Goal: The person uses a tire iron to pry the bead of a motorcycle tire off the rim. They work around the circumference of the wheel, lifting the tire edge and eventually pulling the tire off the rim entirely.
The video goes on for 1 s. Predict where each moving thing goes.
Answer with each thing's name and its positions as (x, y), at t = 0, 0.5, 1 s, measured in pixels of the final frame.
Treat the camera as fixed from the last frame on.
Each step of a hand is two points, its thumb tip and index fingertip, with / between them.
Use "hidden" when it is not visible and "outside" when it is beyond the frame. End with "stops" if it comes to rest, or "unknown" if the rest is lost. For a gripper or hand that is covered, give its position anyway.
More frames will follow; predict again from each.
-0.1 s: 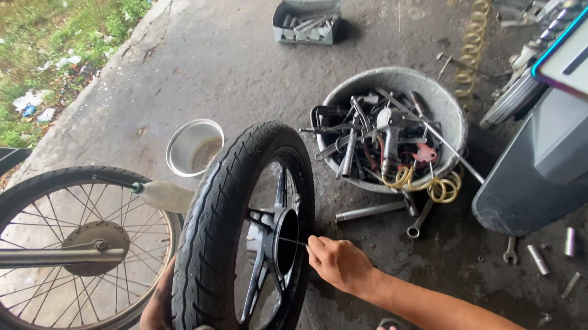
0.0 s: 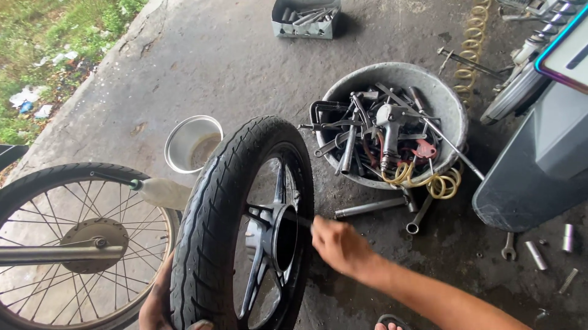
thin metal tool: (300, 220) (293, 236) (295, 240)
left hand: (201, 311)/(174, 251) (195, 310)/(171, 247) (204, 302)/(184, 233)
right hand: (312, 231)/(322, 232) (309, 240)/(315, 236) (311, 247)/(317, 247)

